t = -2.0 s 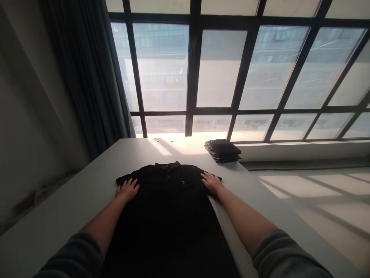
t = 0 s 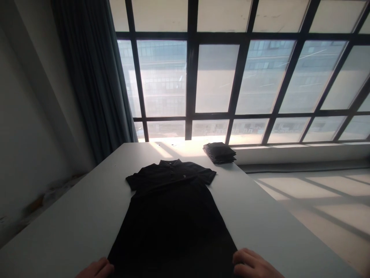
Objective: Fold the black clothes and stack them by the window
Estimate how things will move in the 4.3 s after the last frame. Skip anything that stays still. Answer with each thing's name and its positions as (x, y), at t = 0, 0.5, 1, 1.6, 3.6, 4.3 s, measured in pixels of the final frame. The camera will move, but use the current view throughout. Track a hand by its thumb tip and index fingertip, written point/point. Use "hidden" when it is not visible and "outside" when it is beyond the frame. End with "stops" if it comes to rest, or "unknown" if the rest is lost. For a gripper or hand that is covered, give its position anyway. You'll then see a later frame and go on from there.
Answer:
black polo shirt: hidden hidden (172, 204) (172, 197) stops

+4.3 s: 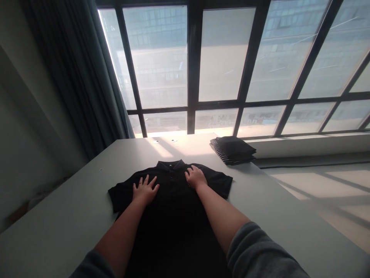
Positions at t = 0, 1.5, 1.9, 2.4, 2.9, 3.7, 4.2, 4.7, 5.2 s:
left hand: (158, 184)/(155, 176) (172, 183)/(168, 176) (160, 186)/(158, 178) (156, 187)/(154, 179) unknown

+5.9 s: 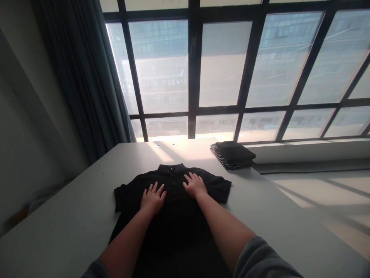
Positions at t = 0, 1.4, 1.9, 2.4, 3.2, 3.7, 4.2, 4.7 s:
black polo shirt: (172, 219) (169, 219) (173, 219) (175, 219) (174, 222) (172, 224) (171, 242) (172, 258)
left hand: (165, 192)/(163, 185) (143, 181)/(136, 175) (167, 187)/(163, 180) (164, 186)/(159, 180) (164, 186)/(159, 179) (159, 249)/(162, 225) outside outside
right hand: (183, 183)/(185, 175) (183, 182)/(185, 174) (183, 182)/(185, 175) (200, 176)/(203, 170) (210, 172)/(213, 165) (199, 243)/(198, 217) outside outside

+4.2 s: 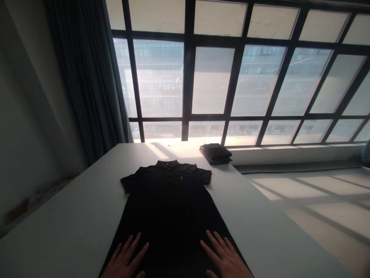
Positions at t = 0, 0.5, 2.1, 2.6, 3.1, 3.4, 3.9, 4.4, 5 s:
right hand: (204, 273)/(199, 242) outside/(200, 246) (212, 231)/(209, 228) (206, 178)/(212, 177) (206, 171)/(202, 166) (201, 170)/(197, 167) (198, 174)/(195, 174) (196, 179)/(194, 173) (195, 181)/(193, 174)

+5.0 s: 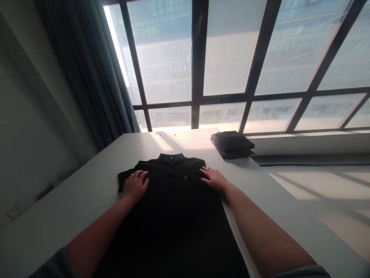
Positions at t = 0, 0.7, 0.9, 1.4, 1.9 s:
black polo shirt: (172, 210) (157, 205) (156, 206) (150, 204) (165, 204)
left hand: (148, 181)/(148, 174) (122, 183)/(127, 175) (121, 179)/(125, 172) (128, 176)/(135, 171) (138, 190)/(141, 181)
right hand: (202, 179)/(200, 170) (168, 177)/(168, 176) (126, 198)/(129, 191) (131, 185)/(129, 188) (145, 185)/(149, 176)

